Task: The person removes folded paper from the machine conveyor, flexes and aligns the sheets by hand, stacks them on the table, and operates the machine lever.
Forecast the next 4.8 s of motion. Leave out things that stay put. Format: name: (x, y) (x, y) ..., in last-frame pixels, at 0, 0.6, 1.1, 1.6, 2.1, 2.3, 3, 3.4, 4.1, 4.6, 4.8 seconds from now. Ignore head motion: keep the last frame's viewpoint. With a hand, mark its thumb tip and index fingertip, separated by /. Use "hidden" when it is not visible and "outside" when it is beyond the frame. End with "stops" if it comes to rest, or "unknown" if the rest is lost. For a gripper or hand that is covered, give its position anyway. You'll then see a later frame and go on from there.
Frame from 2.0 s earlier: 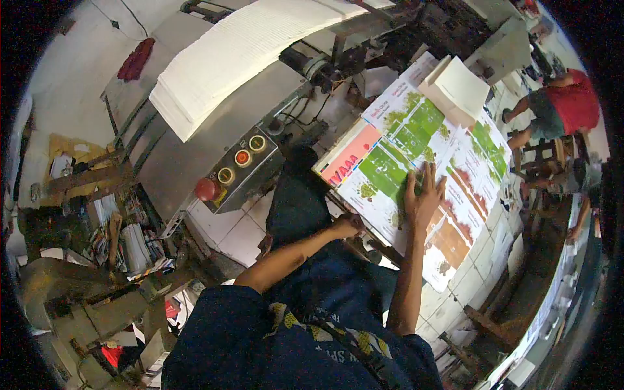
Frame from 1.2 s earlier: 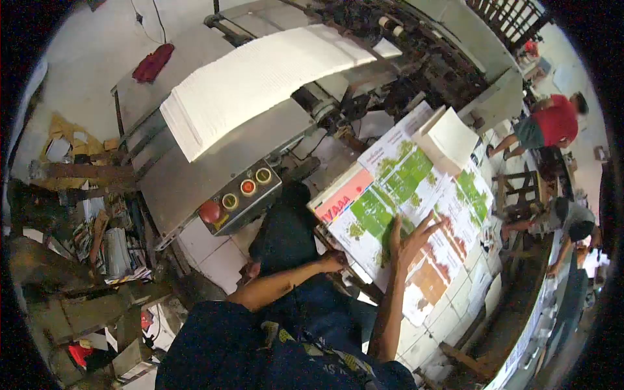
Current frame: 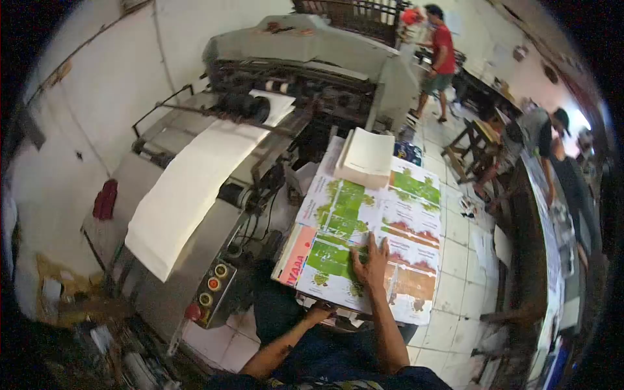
left hand: (338, 307)/(334, 306) (338, 305)/(336, 306) (337, 306)/(334, 308) (336, 306)/(334, 309) (318, 295)/(317, 291) (332, 303)/(333, 299) (338, 308)/(335, 307) (336, 307)/(334, 306) (387, 341)/(391, 333) outside outside

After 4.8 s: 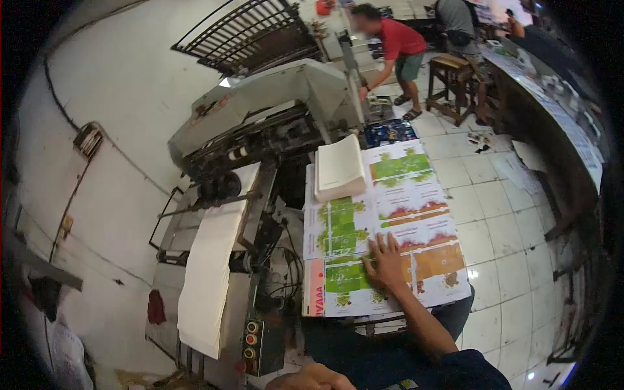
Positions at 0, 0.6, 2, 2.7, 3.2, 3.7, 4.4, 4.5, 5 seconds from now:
bundle of cream folded paper sheets: (207, 285) (207, 285) (207, 285) (210, 288) (212, 277) (214, 266) stops
left hand: outside outside (363, 363)/(359, 352) (177, 343)/(188, 347) (199, 320)/(189, 315) (186, 299)/(188, 296) (196, 303)/(188, 302) (196, 304)/(187, 303) (193, 295)/(187, 298)
right hand: (365, 258)/(372, 239) (366, 257)/(372, 238) (365, 256)/(370, 239) (365, 258)/(369, 240) (365, 257)/(367, 240) (363, 257)/(367, 240) (364, 256)/(368, 240) (362, 257)/(367, 241) (210, 272)/(207, 256)

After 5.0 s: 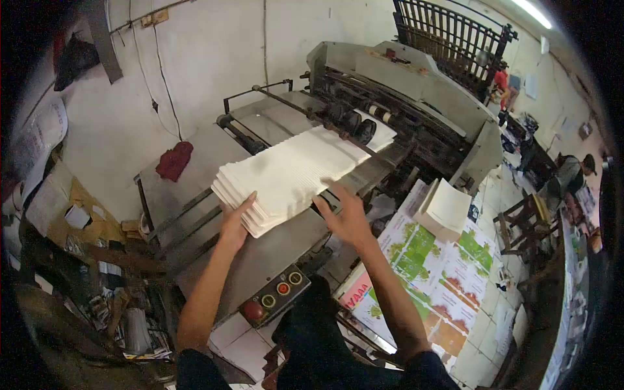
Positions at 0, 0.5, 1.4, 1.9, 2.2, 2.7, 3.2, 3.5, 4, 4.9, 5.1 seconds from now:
bundle of cream folded paper sheets: (281, 182) (262, 196) (302, 245) (454, 293) (439, 295) (432, 319) (419, 295) (440, 313) (451, 311) (472, 323) (456, 318)
left hand: (256, 195)/(235, 187) (249, 224)/(228, 209) (238, 255)/(235, 228) (407, 303)/(411, 275) (400, 313)/(404, 279) (406, 326)/(419, 296) (397, 321)/(401, 284) (396, 319)/(401, 288) (404, 300)/(416, 274) (420, 322)/(448, 269) (408, 320)/(436, 266)
right hand: (319, 198)/(326, 179) (249, 224)/(261, 196) (341, 251)/(341, 222) (438, 317)/(447, 298) (426, 315)/(446, 293) (421, 329)/(435, 304) (441, 325)/(492, 281) (421, 323)/(434, 285) (447, 325)/(461, 303) (435, 318)/(455, 291) (426, 320)/(444, 281)

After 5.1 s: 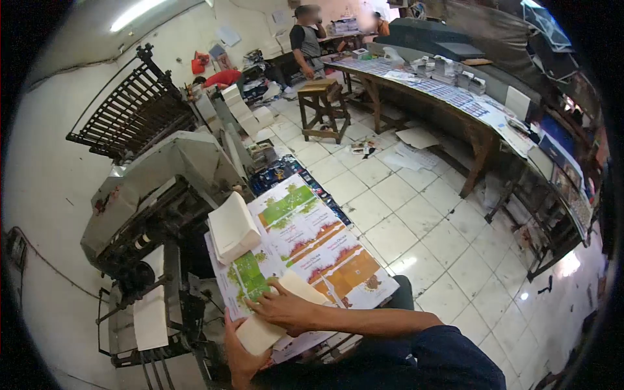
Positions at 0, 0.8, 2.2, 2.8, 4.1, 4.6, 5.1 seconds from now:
bundle of cream folded paper sheets: (278, 312) (267, 320) (273, 318) (275, 318) (258, 318) (280, 310) (281, 312)
left hand: (275, 342)/(228, 305) (258, 333)/(244, 320) (258, 343)/(232, 320) (278, 336)/(254, 324) (253, 334)/(223, 326) (295, 332)/(276, 321) (295, 325)/(272, 321)
right hand: (290, 320)/(251, 296) (277, 318)/(253, 310) (311, 307)/(293, 272) (290, 270)/(287, 250) (290, 322)/(277, 289) (308, 297)/(296, 276) (305, 279)/(288, 278)

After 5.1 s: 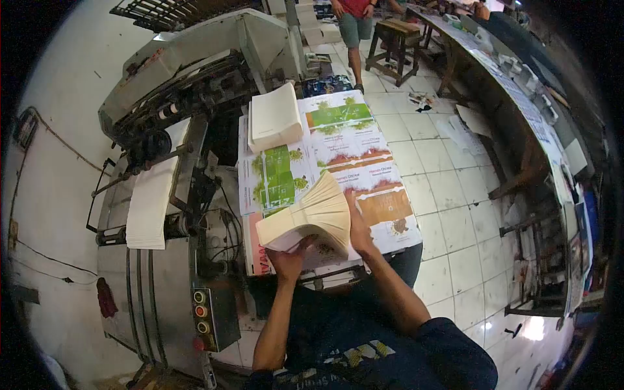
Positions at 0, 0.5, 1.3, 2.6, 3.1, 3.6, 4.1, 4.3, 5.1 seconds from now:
bundle of cream folded paper sheets: (307, 218) (307, 214) (310, 220) (311, 225) (313, 228) (312, 230) (315, 222) (318, 219) (312, 236)
left hand: (313, 239)/(290, 226) (308, 240)/(283, 227) (298, 244)/(286, 237) (294, 220)/(281, 227) (297, 218)/(280, 224) (299, 218)/(281, 213) (301, 219)/(287, 214) (304, 218)/(290, 216) (296, 228)/(280, 230)
right hand: (353, 191)/(329, 183) (356, 202)/(339, 186) (338, 246)/(335, 212) (317, 210)/(338, 192) (301, 186)/(311, 160) (311, 204)/(324, 178) (324, 224)/(339, 198) (332, 224)/(345, 197) (311, 198)/(327, 169)

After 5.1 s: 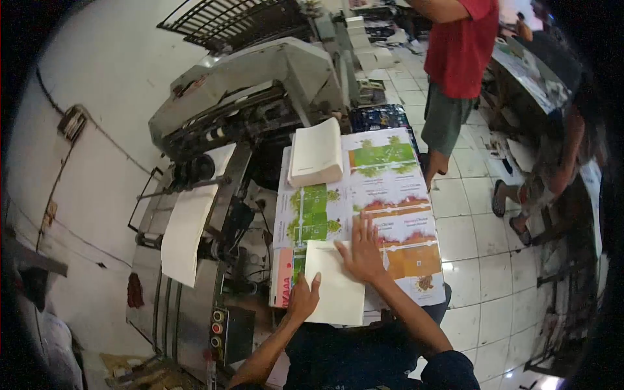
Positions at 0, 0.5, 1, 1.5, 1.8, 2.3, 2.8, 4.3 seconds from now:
bundle of cream folded paper sheets: (334, 282) (321, 264) (319, 268) (318, 270) (313, 275) (313, 276) (323, 272) (301, 192)
left hand: (319, 272)/(306, 269) (298, 273)/(287, 259) (297, 287)/(291, 265) (328, 284)/(333, 255) (323, 285)/(330, 257) (321, 286)/(326, 263) (286, 276)/(278, 258) (285, 174)/(282, 188)
right hand: (338, 245)/(359, 217) (338, 278)/(352, 249) (350, 292)/(364, 254) (348, 295)/(360, 249) (346, 286)/(350, 257) (344, 293)/(349, 268) (361, 285)/(374, 257) (315, 209)/(321, 195)

